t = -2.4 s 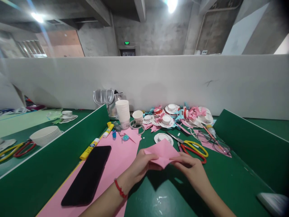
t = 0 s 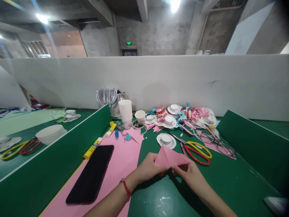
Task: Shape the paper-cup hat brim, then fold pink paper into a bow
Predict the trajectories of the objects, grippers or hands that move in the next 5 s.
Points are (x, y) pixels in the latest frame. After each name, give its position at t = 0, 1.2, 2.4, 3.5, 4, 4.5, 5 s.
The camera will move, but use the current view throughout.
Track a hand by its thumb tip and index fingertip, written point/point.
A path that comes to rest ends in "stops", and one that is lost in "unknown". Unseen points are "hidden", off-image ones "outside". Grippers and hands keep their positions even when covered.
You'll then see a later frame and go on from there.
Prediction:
left hand: (169, 168)/(168, 172) (164, 168)/(162, 170) (159, 152)/(159, 154) (162, 156)/(161, 162) (153, 151)/(153, 148) (163, 164)/(163, 152) (161, 158)/(159, 149)
right hand: (171, 163)/(171, 161) (173, 163)/(173, 164) (179, 158)/(177, 159) (178, 157)/(177, 160) (178, 157)/(178, 155) (176, 167)/(173, 152) (178, 160)/(177, 151)

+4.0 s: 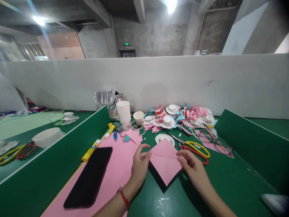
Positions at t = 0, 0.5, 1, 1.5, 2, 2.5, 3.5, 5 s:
small pink paper square: (166, 160) (167, 163) (166, 158) (165, 155) (166, 152) (164, 159) (167, 158) (166, 156)
left hand: (152, 152)/(151, 150) (162, 165)/(162, 153) (160, 159)/(158, 150) (156, 158)/(154, 149) (155, 158)/(156, 154) (163, 170)/(167, 173) (157, 162)/(162, 166) (160, 151)/(164, 153)
right hand: (177, 158)/(177, 156) (175, 167)/(171, 153) (177, 160)/(176, 151) (181, 155)/(179, 151) (182, 156)/(180, 155) (172, 168)/(166, 167) (181, 158)/(178, 158) (170, 158)/(166, 155)

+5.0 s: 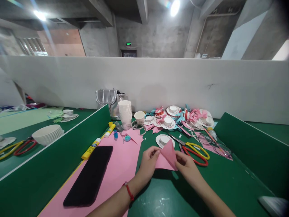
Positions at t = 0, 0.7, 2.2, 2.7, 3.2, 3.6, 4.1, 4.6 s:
small pink paper square: (167, 157) (163, 164) (166, 157) (164, 152) (163, 155) (162, 159) (165, 167) (158, 168)
left hand: (160, 151)/(164, 153) (161, 160)/(164, 159) (157, 170)/(162, 156) (159, 160)/(159, 159) (156, 156)/(148, 153) (162, 163)/(160, 166) (161, 160)/(160, 165) (156, 151)/(156, 155)
right hand: (171, 159)/(167, 155) (171, 163)/(171, 156) (176, 162)/(174, 162) (173, 164)/(171, 166) (172, 162)/(180, 167) (167, 166)/(170, 158) (170, 161)/(170, 167) (161, 171)/(168, 180)

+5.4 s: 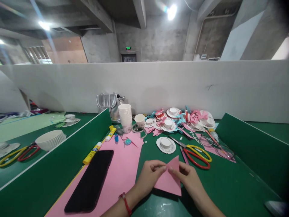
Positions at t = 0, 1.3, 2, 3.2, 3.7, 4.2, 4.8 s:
small pink paper square: (170, 179) (180, 182) (184, 179) (164, 162) (165, 161) (167, 162) (168, 162)
left hand: (166, 167)/(168, 170) (169, 177)/(172, 182) (168, 176)/(170, 182) (170, 173)/(165, 154) (157, 156)/(159, 157) (159, 162)/(155, 147) (156, 159)/(154, 157)
right hand: (169, 167)/(170, 170) (177, 159)/(177, 165) (192, 151)/(190, 153) (172, 170)/(169, 170) (180, 158)/(179, 157) (175, 167)/(172, 156) (179, 160)/(178, 154)

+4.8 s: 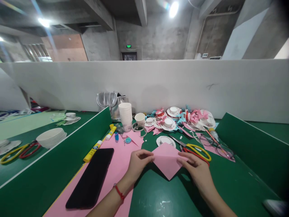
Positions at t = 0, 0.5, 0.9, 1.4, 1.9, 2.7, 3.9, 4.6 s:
small pink paper square: (168, 160) (165, 173) (162, 160) (166, 159) (167, 156) (167, 155) (174, 149) (177, 156)
left hand: (155, 157)/(154, 156) (158, 163)/(158, 151) (154, 157)/(152, 148) (154, 156)/(153, 154) (153, 153)/(153, 154) (162, 167)/(163, 161) (174, 149)/(167, 129) (170, 151)/(169, 155)
right hand: (178, 159)/(178, 153) (177, 159)/(177, 148) (174, 164)/(172, 155) (178, 159)/(178, 156) (183, 155)/(184, 147) (173, 167)/(173, 164) (174, 144)/(174, 141) (175, 145)/(174, 147)

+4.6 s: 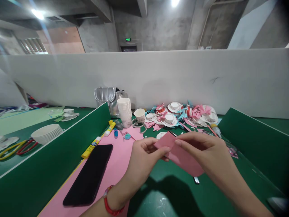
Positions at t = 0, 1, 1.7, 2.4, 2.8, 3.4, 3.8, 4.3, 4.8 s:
small pink paper square: (178, 154) (181, 160) (160, 160) (162, 161) (164, 159) (166, 157) (160, 157) (155, 157) (168, 165)
left hand: (170, 148)/(169, 152) (173, 155)/(171, 157) (157, 139)/(158, 143) (160, 154)/(158, 159) (160, 153)/(157, 158) (157, 149)/(154, 162) (157, 147)/(158, 159) (153, 147)/(150, 156) (164, 157)/(165, 161)
right hand: (177, 142)/(175, 144) (177, 142)/(173, 146) (168, 142)/(168, 146) (172, 151)/(172, 154) (174, 151)/(174, 153) (179, 148)/(179, 150) (171, 169)/(166, 174) (167, 166)/(166, 173) (172, 155)/(175, 162)

